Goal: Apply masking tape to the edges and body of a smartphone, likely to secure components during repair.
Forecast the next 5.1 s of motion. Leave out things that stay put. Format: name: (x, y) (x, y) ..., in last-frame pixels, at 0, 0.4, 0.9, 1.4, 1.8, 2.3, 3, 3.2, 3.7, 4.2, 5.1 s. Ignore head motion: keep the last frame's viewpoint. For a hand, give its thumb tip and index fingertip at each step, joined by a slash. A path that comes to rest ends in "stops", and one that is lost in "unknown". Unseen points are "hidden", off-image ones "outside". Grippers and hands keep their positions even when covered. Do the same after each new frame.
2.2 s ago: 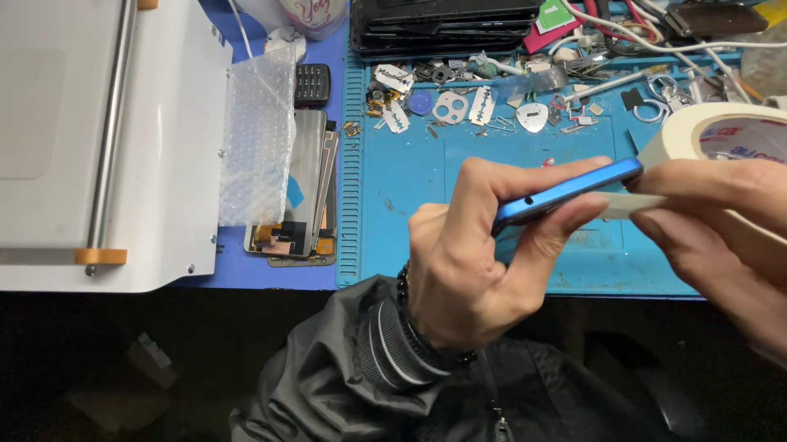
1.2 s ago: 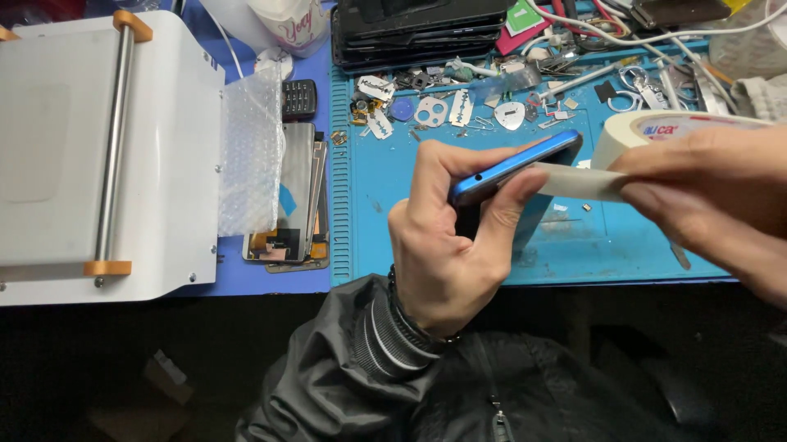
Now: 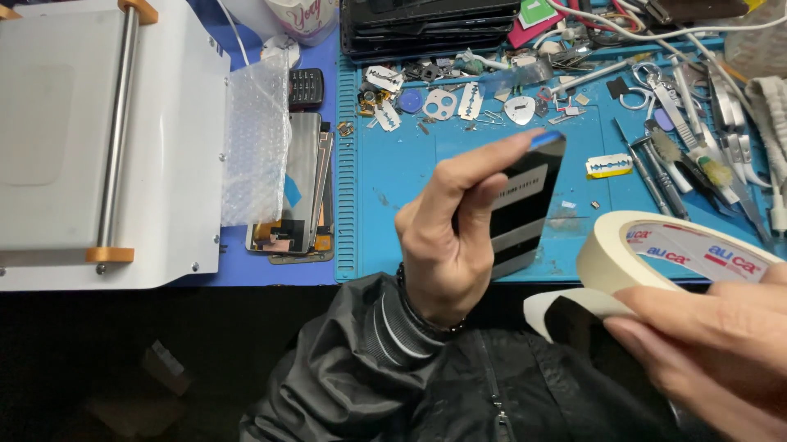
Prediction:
roll of masking tape: (682, 270) (668, 224) (662, 179) (661, 179) (661, 182) (665, 182) (666, 184) (664, 184) (655, 176) (654, 178) (653, 163)
left hand: (506, 177)/(512, 148) (499, 237)/(525, 150) (591, 245)/(535, 154) (586, 223)/(536, 154) (576, 215)/(535, 157) (574, 214)/(536, 163) (573, 212)/(537, 165) (571, 213)/(537, 165) (551, 197)/(530, 168) (549, 198)/(518, 174) (543, 196)/(515, 174)
right hand: (623, 342)/(617, 298) (645, 250)/(607, 228) (664, 231)/(614, 196) (648, 225)/(612, 188) (633, 221)/(610, 192) (633, 215)/(607, 188) (657, 220)/(614, 188) (640, 216)/(614, 190) (630, 207)/(606, 181) (637, 220)/(611, 203) (629, 192)/(601, 180)

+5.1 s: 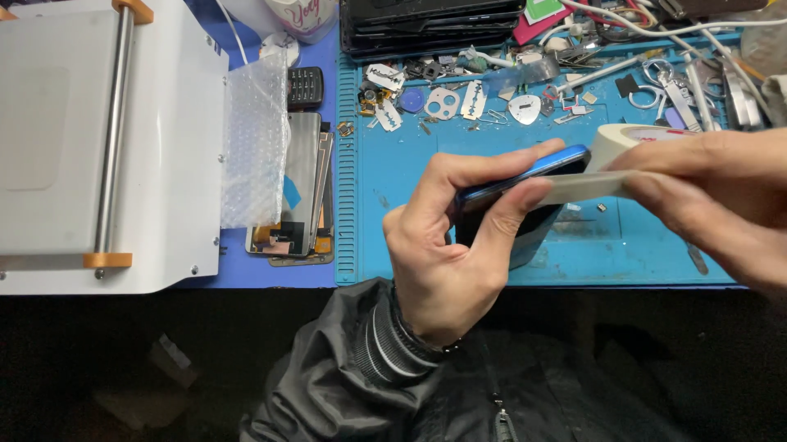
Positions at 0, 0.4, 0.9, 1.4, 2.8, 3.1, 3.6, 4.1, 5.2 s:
blue smartphone: (519, 203) (532, 195) (515, 190) (506, 206) (506, 207) (506, 206) (502, 199) (521, 208) (548, 256)
roll of masking tape: (664, 160) (665, 201) (697, 263) (667, 214) (664, 207) (664, 207) (655, 201) (679, 164) (673, 181)
left hand: (547, 194)/(518, 171) (546, 201)/(551, 178) (504, 184)/(511, 151) (585, 264)/(514, 167) (545, 220)/(526, 171) (550, 225)/(520, 166) (536, 206)/(518, 168) (530, 198)/(527, 164) (528, 192)/(553, 157)
right hand: (638, 190)/(609, 177) (631, 254)/(617, 212) (718, 322)/(677, 307) (629, 230)/(595, 212) (643, 212)/(613, 197) (646, 216)/(613, 199) (625, 210)/(605, 200) (646, 204)/(616, 177) (684, 189)/(636, 218)

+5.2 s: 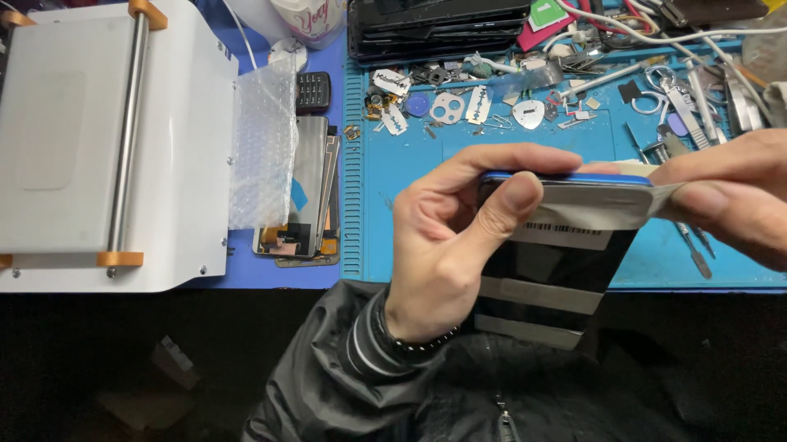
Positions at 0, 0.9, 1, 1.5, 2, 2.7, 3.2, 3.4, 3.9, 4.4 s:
blue smartphone: (553, 255) (534, 251) (525, 234) (518, 250) (565, 196) (519, 185) (514, 216) (512, 205) (479, 197) (498, 209)
roll of masking tape: (676, 187) (684, 181) (670, 183) (677, 184) (709, 159) (628, 195) (672, 190) (643, 195) (639, 172) (660, 141)
left hand: (534, 193)/(559, 160) (511, 159)/(530, 117) (537, 176)/(528, 118) (559, 162)/(549, 113) (604, 165)/(540, 68) (533, 269)/(535, 116) (515, 283)/(538, 134) (488, 245)/(534, 158) (452, 202)/(474, 159) (461, 185)/(494, 157)
right hand: (687, 194)/(640, 223) (645, 148)/(622, 150) (630, 158)/(610, 156) (637, 172)/(605, 172) (691, 168)/(664, 144) (606, 261)/(559, 247) (624, 257)/(582, 237) (600, 265)/(570, 232) (572, 227)/(552, 149) (605, 199)/(583, 189)

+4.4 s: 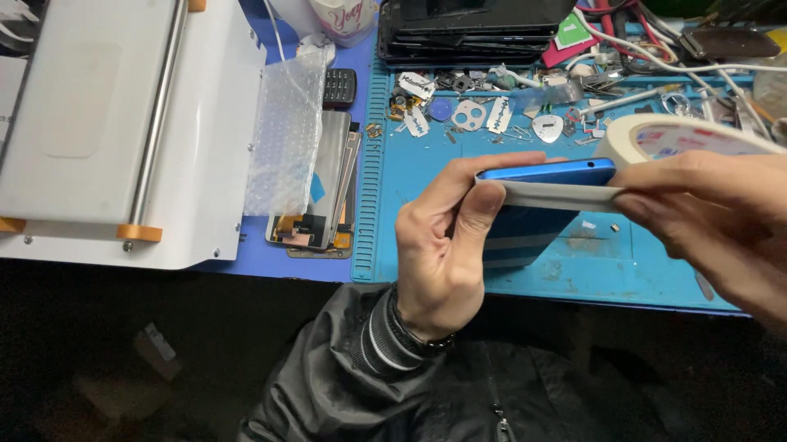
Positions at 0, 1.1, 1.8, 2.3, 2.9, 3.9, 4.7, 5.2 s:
blue smartphone: (535, 211) (537, 211) (540, 219) (543, 215) (559, 211) (565, 228) (556, 271) (592, 229)
roll of masking tape: (691, 160) (679, 175) (688, 185) (686, 188) (711, 188) (704, 178) (698, 218) (730, 189)
left hand: (502, 184)/(533, 160) (494, 174)/(539, 148) (519, 196)/(547, 166) (572, 208)/(544, 179) (576, 220)/(549, 183) (577, 219)/(558, 189) (617, 173)/(582, 68) (631, 162)/(596, 95)
right hand: (630, 213)/(608, 202) (629, 197)/(617, 191) (633, 213)/(619, 209) (627, 226)/(618, 216) (645, 222)/(633, 215) (646, 237)/(637, 216) (657, 199)/(634, 198) (704, 134)/(664, 183)

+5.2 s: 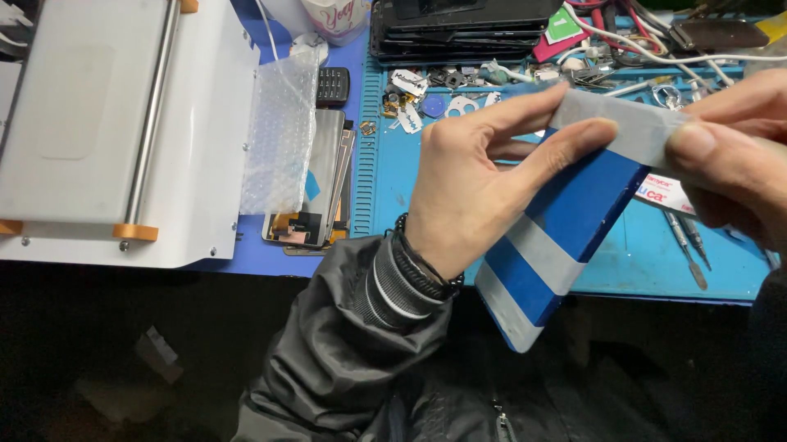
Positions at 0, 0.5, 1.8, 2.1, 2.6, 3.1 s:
blue smartphone: (568, 215) (550, 176) (538, 197) (538, 188) (537, 194) (533, 206)
roll of masking tape: (701, 178) (665, 173) (686, 132) (684, 134) (681, 126) (680, 134)
left hand: (599, 148)/(567, 90) (592, 205)/(584, 84) (533, 243)/(563, 137) (558, 207)/(584, 132) (577, 196)/(582, 151) (538, 183)/(571, 144)
right hand: (672, 126)/(641, 175) (624, 190)/(590, 177) (618, 206)/(604, 182) (613, 194)/(599, 165) (606, 177)/(604, 158) (615, 183)/(610, 159)

